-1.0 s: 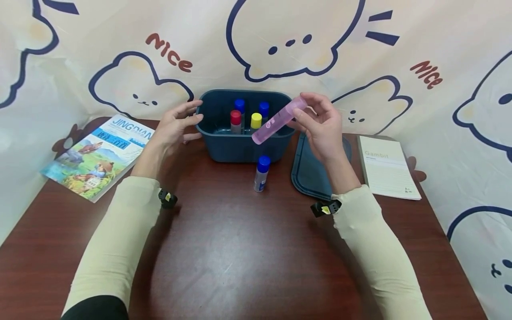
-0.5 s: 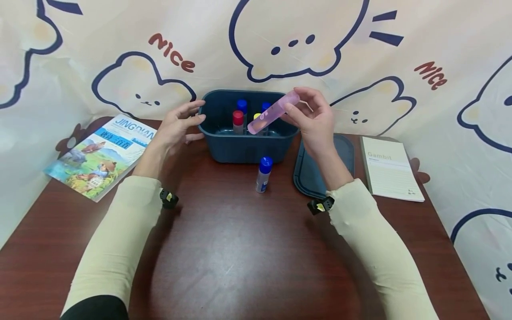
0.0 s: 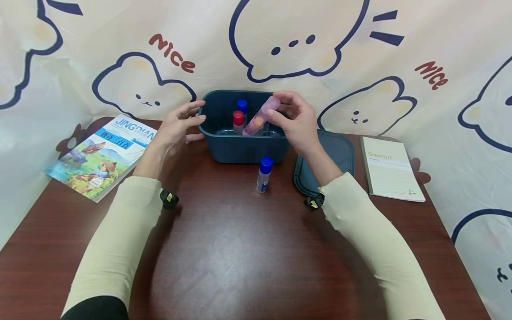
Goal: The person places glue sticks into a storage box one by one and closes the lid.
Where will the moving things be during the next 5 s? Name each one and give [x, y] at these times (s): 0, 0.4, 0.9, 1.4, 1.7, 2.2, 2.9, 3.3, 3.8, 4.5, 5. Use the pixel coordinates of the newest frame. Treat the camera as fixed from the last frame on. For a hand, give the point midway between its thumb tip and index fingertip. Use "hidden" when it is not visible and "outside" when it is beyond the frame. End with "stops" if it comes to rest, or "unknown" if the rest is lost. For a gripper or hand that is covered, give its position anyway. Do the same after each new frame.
pink glue stick: [262, 116] [253, 118] [247, 119] [244, 123] [243, 127] stops
right hand: [265, 102] [251, 107] [242, 107] [237, 115] [235, 121] [235, 126] [239, 120] [255, 117] [261, 137] [257, 163] [258, 162]

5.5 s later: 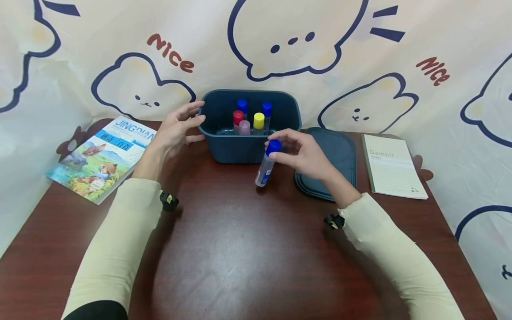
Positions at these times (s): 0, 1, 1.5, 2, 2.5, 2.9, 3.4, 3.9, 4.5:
clear glue stick with blue cap: [268, 164] [279, 124] [287, 110] [275, 119] [272, 126] [272, 129] stops
right hand: [265, 147] [287, 101] [288, 90] [268, 105] [264, 117] [262, 122] [262, 123] [278, 114] [308, 117]

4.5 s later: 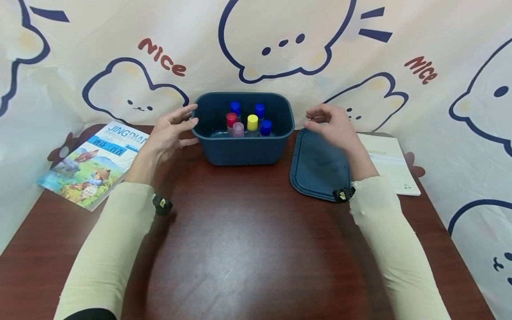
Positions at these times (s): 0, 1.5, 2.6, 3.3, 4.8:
dark teal storage box lid: [319, 164] [321, 163] [322, 164] [328, 149] [325, 122]
left hand: [192, 111] [192, 111] [191, 111] [186, 99] [275, 141]
right hand: [300, 118] [344, 148] [349, 146] [357, 131] [359, 110]

